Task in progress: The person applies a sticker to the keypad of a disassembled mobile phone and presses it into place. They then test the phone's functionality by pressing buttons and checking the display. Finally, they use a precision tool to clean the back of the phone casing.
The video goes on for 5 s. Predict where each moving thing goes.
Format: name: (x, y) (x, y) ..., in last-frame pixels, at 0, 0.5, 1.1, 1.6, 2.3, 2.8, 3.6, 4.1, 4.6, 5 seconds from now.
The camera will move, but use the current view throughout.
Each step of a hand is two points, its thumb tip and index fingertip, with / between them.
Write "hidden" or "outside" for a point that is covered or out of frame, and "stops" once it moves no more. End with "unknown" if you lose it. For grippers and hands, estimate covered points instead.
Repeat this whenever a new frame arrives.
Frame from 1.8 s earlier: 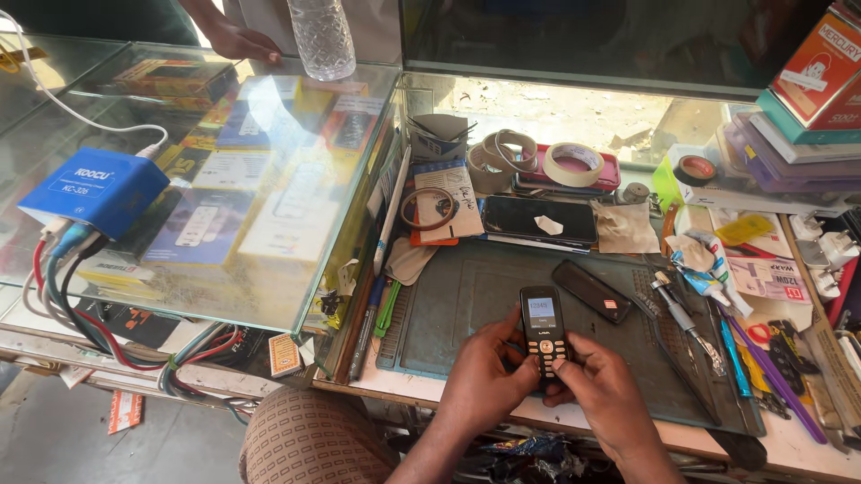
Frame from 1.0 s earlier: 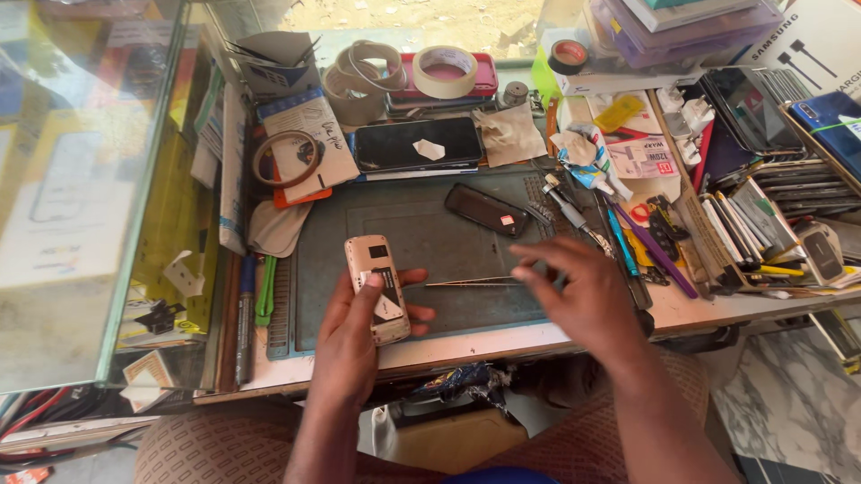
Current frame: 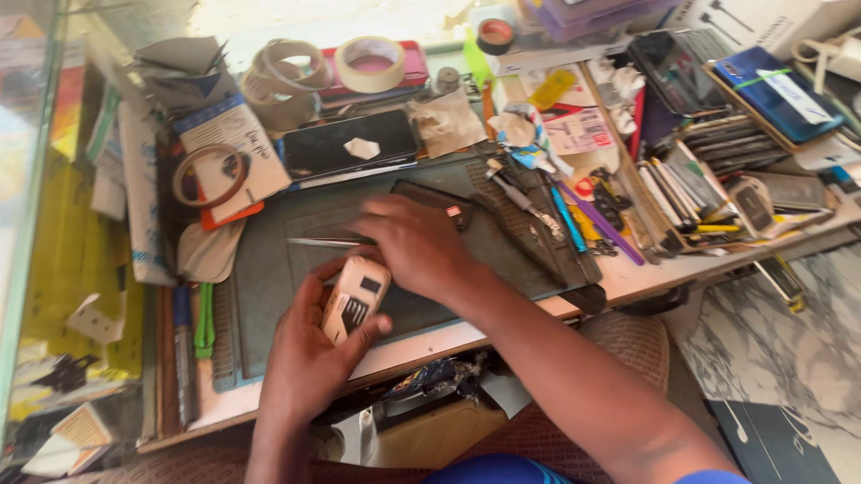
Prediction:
small keypad phone with rose-gold back: (354, 301) (405, 303) (397, 298) (395, 300) (386, 302) stops
silver precision screwdriver: (513, 192) (501, 194) (465, 200) (481, 204) (451, 255) (451, 257) (459, 240) (449, 242) (433, 239) (442, 241)
black and white phone battery: (350, 315) (395, 309) (391, 303) stops
left hand: (389, 316)/(349, 262) (407, 326)/(409, 271) (407, 324)/(397, 270) (408, 324)/(393, 270) (380, 298)/(374, 284) (378, 298)/(379, 285) (381, 306)/(383, 296) stops
right hand: (362, 252)/(362, 232) (510, 214)/(516, 194) (447, 217)/(447, 197) (456, 220)/(461, 200) (430, 272)/(431, 249) (432, 275)/(430, 251) (443, 255)/(461, 201) (432, 258)/(441, 203) (423, 260)/(418, 206) (415, 263)/(423, 208)

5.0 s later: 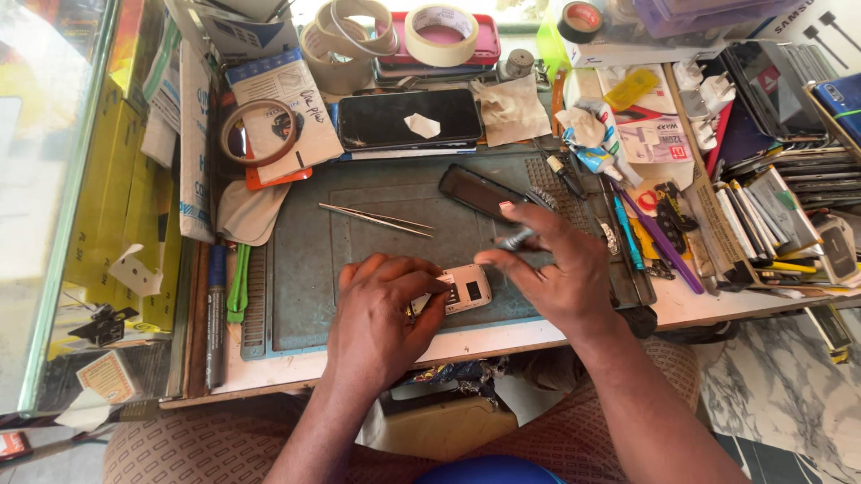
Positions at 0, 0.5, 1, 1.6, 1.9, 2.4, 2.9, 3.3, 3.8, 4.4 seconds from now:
small keypad phone with rose-gold back: (449, 292) (452, 297) (507, 342) (425, 288) stops
silver precision screwdriver: (513, 241) (510, 242) (556, 288) (511, 242) (491, 255) (480, 263) (508, 262) (496, 271) stops
black and white phone battery: (445, 294) hidden hidden (416, 292) (421, 293) (422, 295) (412, 291) stops
left hand: (440, 302)/(440, 292) (446, 306)/(444, 296) (495, 347)/(492, 339) (415, 294)/(416, 286) (417, 294)/(419, 281) (413, 290)/(419, 277) (427, 302)/(420, 268) stops
right hand: (483, 260)/(508, 206) (487, 266)/(505, 208) (539, 314)/(550, 251) (480, 257)/(522, 198) (470, 267)/(508, 218) (459, 280)/(494, 232) (489, 278)/(524, 224) (479, 284)/(503, 238) (479, 292)/(493, 243) (472, 290)/(482, 242)

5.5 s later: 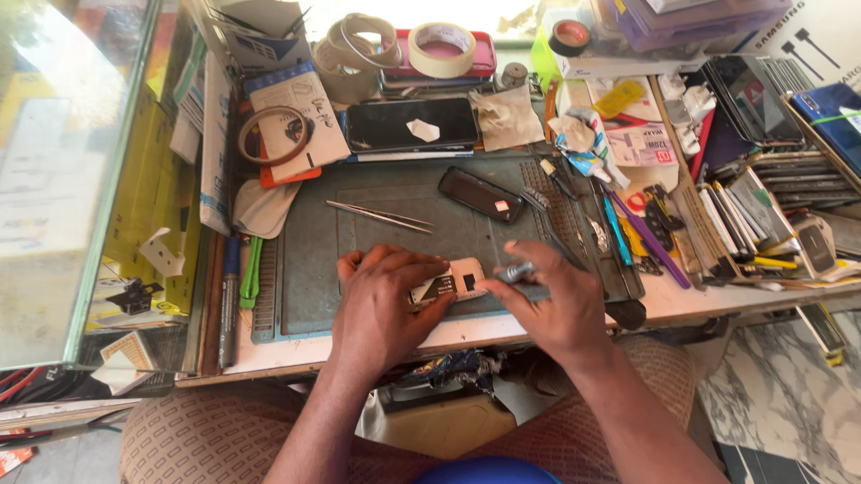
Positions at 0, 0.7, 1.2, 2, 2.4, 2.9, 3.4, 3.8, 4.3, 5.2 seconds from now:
small keypad phone with rose-gold back: (445, 284) (446, 284) (443, 284) (443, 287) (443, 286) (410, 293) (405, 295) (401, 296) (404, 295) (409, 297)
silver precision screwdriver: (514, 272) (531, 210) (538, 216) (496, 236) (494, 236) (417, 248) (410, 244) (385, 244) (388, 245) (394, 253)
black and white phone battery: (433, 288) (434, 288) (431, 288) (436, 289) (435, 288) (410, 293) stops
left hand: (449, 299)/(442, 267) (446, 299)/(441, 269) (445, 297)/(441, 261) (433, 286)/(433, 277) (434, 287)/(434, 278) (365, 323)/(365, 311) (375, 326)/(376, 313) stops
right hand: (491, 286)/(511, 237) (506, 220)/(536, 177) (509, 226)/(543, 182) (478, 244)/(508, 192) (477, 244)/(507, 194) (399, 269)/(417, 206) (392, 266)/(403, 203) (378, 270)/(365, 203) (377, 271)/(368, 212) (377, 283)/(370, 223)

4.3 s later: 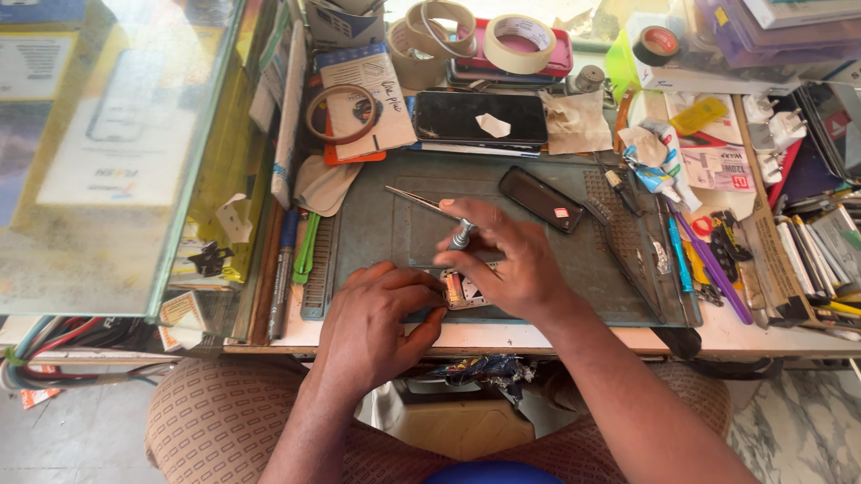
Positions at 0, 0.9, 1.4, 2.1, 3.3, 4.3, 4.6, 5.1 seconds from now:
small keypad phone with rose-gold back: (467, 289) (470, 292) (469, 291) (468, 290) (474, 290) (483, 289) stops
silver precision screwdriver: (461, 237) (466, 245) (461, 242) (468, 240) (488, 239) (485, 274) (480, 279) (463, 296)
left hand: (435, 318)/(434, 305) (436, 315)/(435, 300) (435, 314)/(434, 303) (438, 311)/(435, 301) (438, 296)/(438, 286) (432, 301)/(440, 271) stops
right hand: (444, 261)/(447, 199) (442, 273)/(448, 211) (440, 271)/(444, 214) (445, 262)/(457, 200) (475, 262)/(494, 189) (467, 294)/(481, 234) (460, 299)/(472, 243) (458, 317)/(454, 270)

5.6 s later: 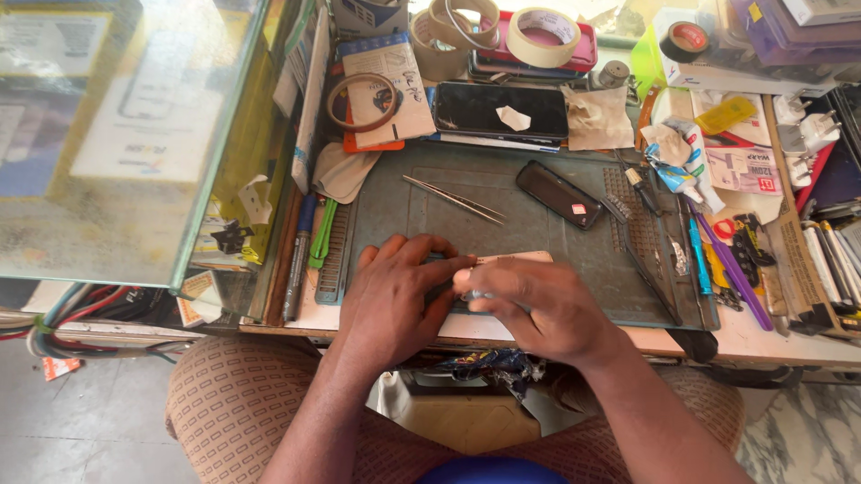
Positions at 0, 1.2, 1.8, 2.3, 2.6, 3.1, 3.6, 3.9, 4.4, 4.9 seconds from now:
small keypad phone with rose-gold back: (511, 266) (515, 270) (507, 273) (510, 271) (513, 271) (507, 273) (500, 274) (500, 274) (506, 270) (529, 254)
silver precision screwdriver: (475, 292) (478, 302) (505, 283) (588, 243) (588, 243) (665, 223) (595, 194) (596, 194) (638, 237) (653, 277)
black and white phone battery: hidden (506, 267) (507, 269) (507, 272) (508, 272) (497, 255) (423, 241) (427, 240) stops
small red and white SIM card: (579, 208) (579, 208) (579, 208) (579, 208) (579, 208) (579, 208) (577, 205) (577, 209) (592, 236) (589, 266)
left hand: (448, 295)/(465, 264) (446, 297)/(468, 258) (455, 293)/(467, 258) (490, 306)/(484, 258) (495, 303)/(488, 252) (498, 275)/(482, 244) (424, 254)/(410, 225) (433, 257)/(421, 220) (498, 294)/(501, 251) (532, 287)/(525, 231)
right hand: (474, 310)/(473, 275) (470, 310)/(468, 272) (474, 302)/(496, 259) (567, 246)/(608, 212) (572, 242)/(604, 220) (642, 218)/(651, 172) (576, 209)/(591, 201) (576, 209)/(596, 201) (597, 240)/(604, 236) (602, 274)/(600, 269)

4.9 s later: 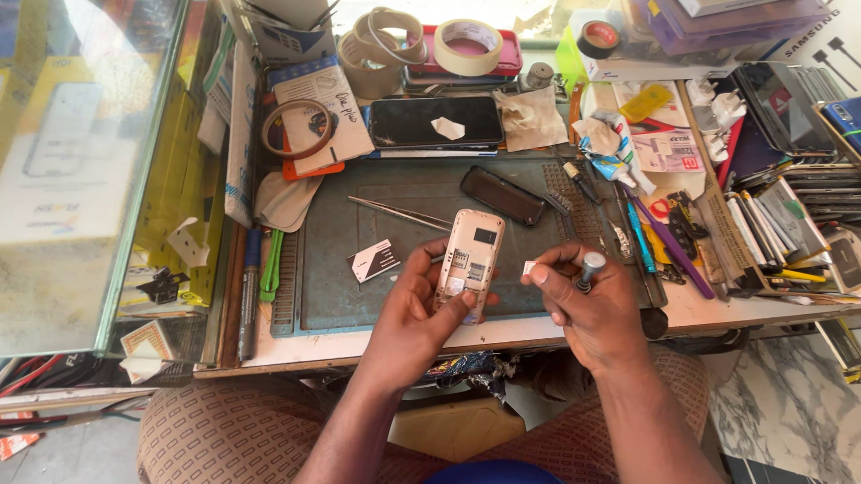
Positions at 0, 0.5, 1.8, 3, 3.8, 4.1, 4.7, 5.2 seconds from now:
small keypad phone with rose-gold back: (470, 263) (482, 279) (640, 294) (608, 289) (588, 282) (584, 278) (584, 279) (589, 288)
silver precision screwdriver: (588, 270) (603, 282) (728, 378) (720, 353) (684, 331) (651, 332) (651, 311) (635, 305)
small red and white SIM card: (529, 268) (543, 278) (678, 318) (658, 307) (613, 311) (590, 304) hidden hidden
left hand: (475, 295)/(465, 241) (477, 304)/(482, 247) (617, 314)/(644, 276) (583, 302)/(613, 273) (582, 311)/(577, 263) (584, 313)/(574, 266) (579, 313)/(572, 266) (585, 322)/(577, 279)
right hand: (541, 274)/(540, 268) (557, 283)/(557, 280) (681, 330)/(703, 324) (665, 321)/(678, 314) (626, 315)/(633, 299) (604, 314)/(610, 300) (586, 304)/(613, 292) (589, 307)/(606, 266)

